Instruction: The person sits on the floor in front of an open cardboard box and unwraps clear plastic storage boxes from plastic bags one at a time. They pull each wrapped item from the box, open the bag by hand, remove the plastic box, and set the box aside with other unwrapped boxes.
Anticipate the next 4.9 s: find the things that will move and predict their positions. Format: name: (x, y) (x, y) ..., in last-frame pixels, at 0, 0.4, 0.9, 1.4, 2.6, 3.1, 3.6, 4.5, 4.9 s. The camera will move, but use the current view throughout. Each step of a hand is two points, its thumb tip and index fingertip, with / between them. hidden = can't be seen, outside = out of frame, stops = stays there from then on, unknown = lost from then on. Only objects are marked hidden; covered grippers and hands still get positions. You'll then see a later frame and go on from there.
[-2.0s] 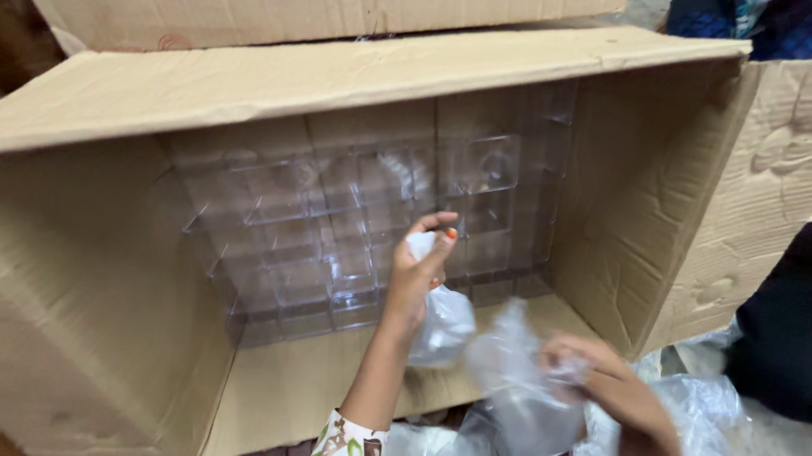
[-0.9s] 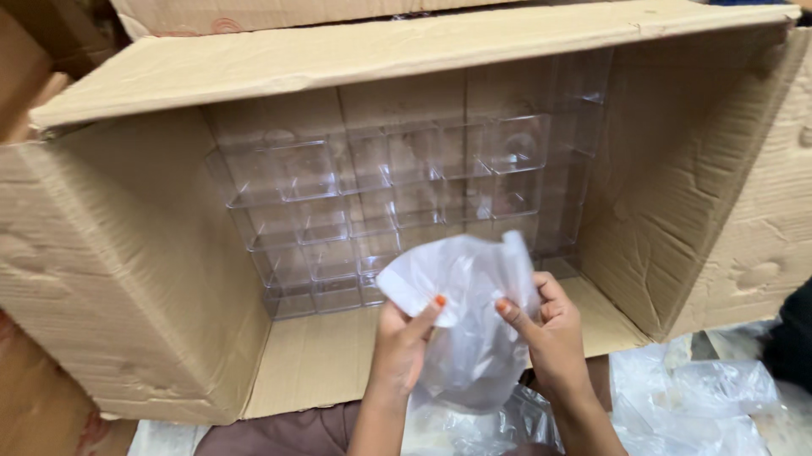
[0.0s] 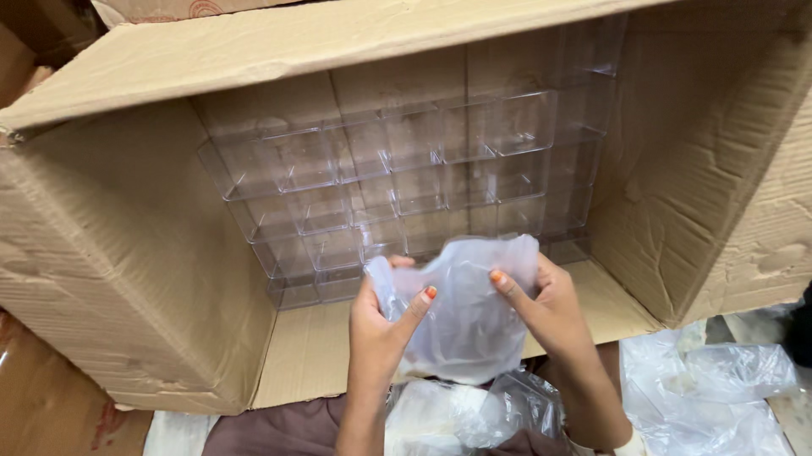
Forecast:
bundle of plastic bags: (457, 310) (463, 304) (444, 298) (442, 305) (382, 305) (446, 277) (446, 150) (489, 158) (445, 230)
clear plastic box: (590, 46) (590, 46) (590, 46) (590, 46) (590, 46) (590, 46) (596, 71) (605, 107) (550, 259)
thin plastic bag: hidden hidden hidden hidden (436, 314) (476, 314) (527, 128) (590, 127) (534, 272)
left hand: (429, 296)/(411, 274) (437, 282)/(456, 286) (432, 276)/(452, 298) (470, 314)/(435, 255) (416, 307)/(388, 263) (463, 266)/(476, 258) (519, 105)/(513, 87) (598, 101)/(594, 82) (547, 187)/(545, 171)
right hand: (498, 276)/(496, 269) (432, 291)/(441, 300) (443, 267)/(452, 276) (456, 275)/(446, 261) (482, 288)/(476, 275) (519, 255)/(506, 254) (613, 90)/(611, 85) (642, 77)/(632, 69) (579, 254)/(562, 237)

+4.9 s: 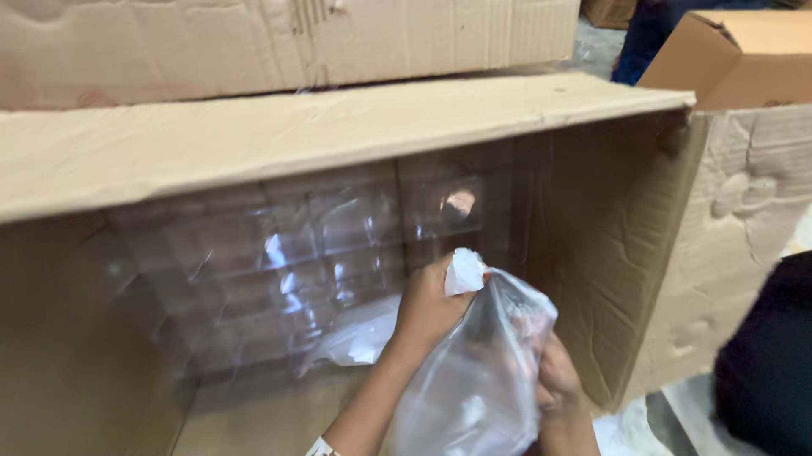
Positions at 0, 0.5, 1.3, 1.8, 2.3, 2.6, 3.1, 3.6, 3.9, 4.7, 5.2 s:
bundle of plastic bags: (381, 327) (410, 404) (379, 454) (343, 455) (347, 449) outside (225, 351) (223, 346) (212, 351) outside outside
thin plastic bag: (476, 374) (673, 440) outside outside outside hidden hidden hidden hidden hidden hidden
clear plastic box: (134, 260) (134, 260) (134, 260) (134, 260) (134, 260) (134, 260) (153, 259) (135, 263) (135, 267) (85, 422) outside
thin plastic bag: hidden hidden hidden outside outside (326, 416) (164, 271) (150, 285) (154, 304) outside outside
left hand: (482, 280)/(480, 263) (400, 359)/(406, 307) (397, 422)/(394, 394) (373, 449)/(360, 422) (363, 427)/(356, 392) (223, 436)/(246, 416) (151, 295)/(151, 291) (145, 275)/(151, 269) (158, 272)/(165, 265) (100, 441)/(89, 411) outside/(200, 443)
right hand: (521, 342)/(503, 323) (651, 436)/(653, 426) (432, 413)/(425, 355) (405, 434)/(396, 416) (348, 448)/(341, 415) (404, 329)/(381, 330) (191, 206)/(176, 192) (121, 198)/(109, 182) (171, 231)/(167, 219) (166, 371)/(177, 375) (256, 423)/(274, 388)

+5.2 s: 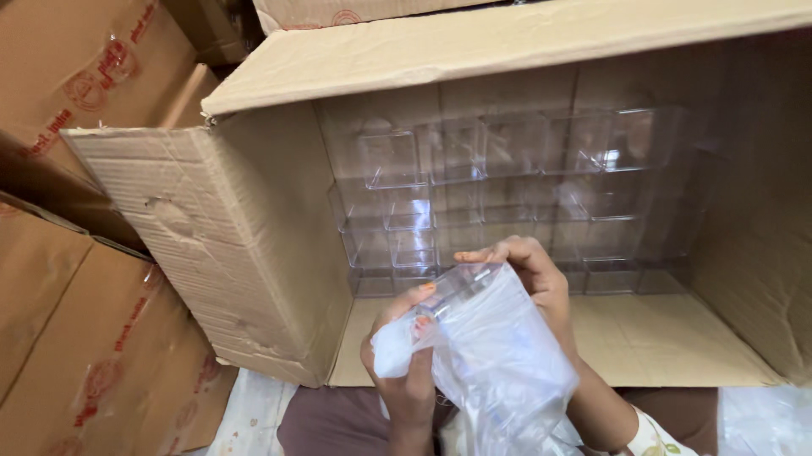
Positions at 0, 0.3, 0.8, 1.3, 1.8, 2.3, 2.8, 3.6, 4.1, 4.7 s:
bundle of plastic bags: (400, 348) (410, 358) (413, 373) (460, 328) (458, 339) (502, 338) (526, 369) (472, 356) (521, 359) (458, 366)
clear plastic box: (488, 327) (500, 350) (501, 374) (505, 425) outside (800, 452) (804, 434) stops
thin plastic bag: (501, 361) (512, 385) (511, 397) (503, 411) (631, 451) (800, 447) (800, 434) stops
thin plastic bag: hidden hidden hidden hidden hidden hidden hidden (546, 398) (559, 432) (519, 375)
left hand: (425, 326)/(422, 299) (440, 350)/(430, 312) (439, 346)/(442, 351) (492, 313)/(486, 319) (471, 292)/(466, 290) (480, 295)/(482, 261) (528, 335)/(541, 292) (515, 337)/(496, 330) (576, 360)/(561, 335) (475, 347)/(459, 312)
right hand: (478, 287)/(489, 265) (517, 282)/(514, 277) (508, 310)/(505, 305) (515, 362)/(502, 353) (666, 450)/(623, 442) (804, 455)/(805, 451) (581, 362)/(604, 313) (553, 346)/(583, 284) (568, 333)/(559, 293) (542, 317)/(541, 311)

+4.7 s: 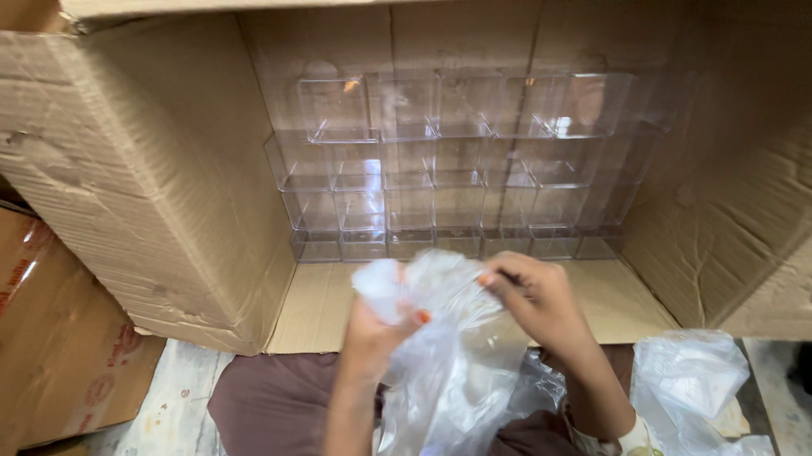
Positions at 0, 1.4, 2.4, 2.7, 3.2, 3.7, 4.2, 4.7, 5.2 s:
bundle of plastic bags: (400, 329) (342, 209) (430, 284) (435, 295) (429, 325) (418, 308) (385, 330) (393, 284) (360, 206)
clear plastic box: (336, 109) (312, 118) (610, 334) (684, 375) (716, 403) (716, 403) hidden hidden hidden
thin plastic bag: (457, 336) (306, 151) (597, 331) (683, 371) (703, 394) (703, 394) (703, 394) hidden hidden
thin plastic bag: hidden hidden hidden hidden hidden (491, 334) (480, 340) (472, 287) (403, 162)
left hand: (417, 310)/(403, 275) (322, 123)/(321, 124) (411, 210)/(417, 193) (434, 227)/(436, 207) (447, 269)/(438, 251) (460, 287)/(438, 260) (390, 333)/(409, 281) (386, 265)/(410, 262) (364, 163)/(368, 154)
right hand: (483, 280)/(484, 273) (346, 117)/(342, 104) (621, 356)/(606, 341) (669, 386)/(665, 365) (523, 286)/(530, 257) (534, 317)/(540, 265) (509, 281)/(495, 279) (506, 242)/(492, 245) (457, 127)/(459, 120)

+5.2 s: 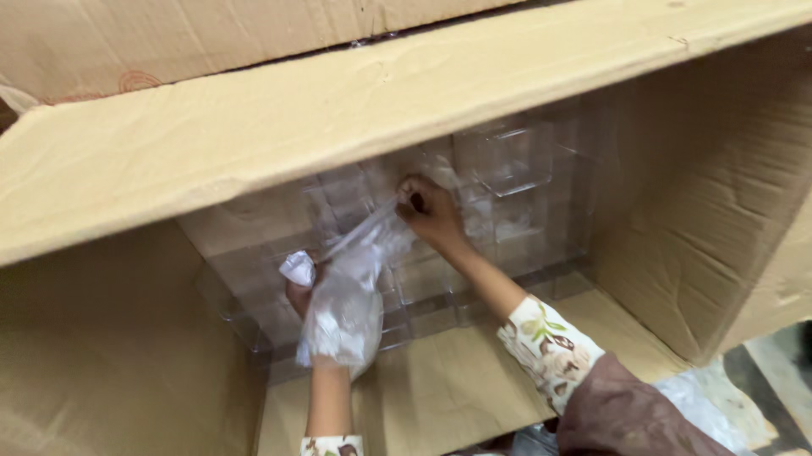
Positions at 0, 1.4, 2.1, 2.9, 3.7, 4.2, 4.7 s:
bundle of plastic bags: (324, 310) (391, 381) (468, 417) (422, 434) (468, 359) (413, 337) (393, 295)
clear plastic box: (340, 203) outside outside outside hidden hidden hidden
thin plastic bag: (353, 279) (503, 440) outside outside hidden hidden hidden
clear plastic box: (406, 192) (406, 192) (406, 192) (406, 192) (406, 192) (406, 192) (388, 208)
thin plastic bag: hidden hidden hidden outside (560, 399) (479, 288) (358, 239)
left hand: (316, 264)/(319, 252) (419, 327)/(423, 321) (458, 380)/(452, 316) (459, 402)/(446, 385) (505, 363)/(492, 338) (389, 287)/(378, 267) (378, 211)/(374, 202)
right hand: (403, 209)/(403, 202) (479, 335)/(474, 333) (693, 373)/(697, 339) outside/(544, 373) (483, 352)/(469, 347) (489, 223)/(478, 206) (417, 190)/(410, 175)

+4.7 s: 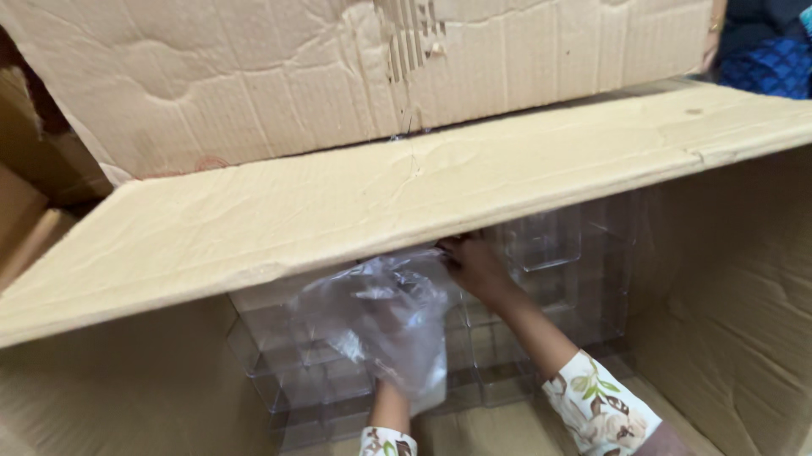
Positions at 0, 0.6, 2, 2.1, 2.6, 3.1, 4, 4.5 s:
bundle of plastic bags: (412, 367) (383, 363) outside outside outside (442, 415) (485, 378) (442, 342)
clear plastic box: (412, 279) (461, 335) outside outside outside hidden hidden hidden
thin plastic bag: (381, 310) (476, 355) outside outside outside hidden hidden hidden
thin plastic bag: hidden hidden hidden hidden (484, 445) (495, 409) (560, 359) (496, 302)
left hand: (403, 279)/(400, 269) (401, 314)/(402, 301) (504, 424)/(487, 385) (487, 416)/(478, 391) (434, 408)/(420, 375) (443, 342)/(443, 334) (488, 338)/(480, 315) (458, 267)/(449, 252)
right hand: (443, 261)/(436, 245) (464, 303)/(451, 294) (504, 399)/(492, 357) (513, 397)/(499, 354) (495, 386)/(493, 377) (551, 307)/(532, 310) (508, 322)/(503, 317) (522, 220)/(517, 207)

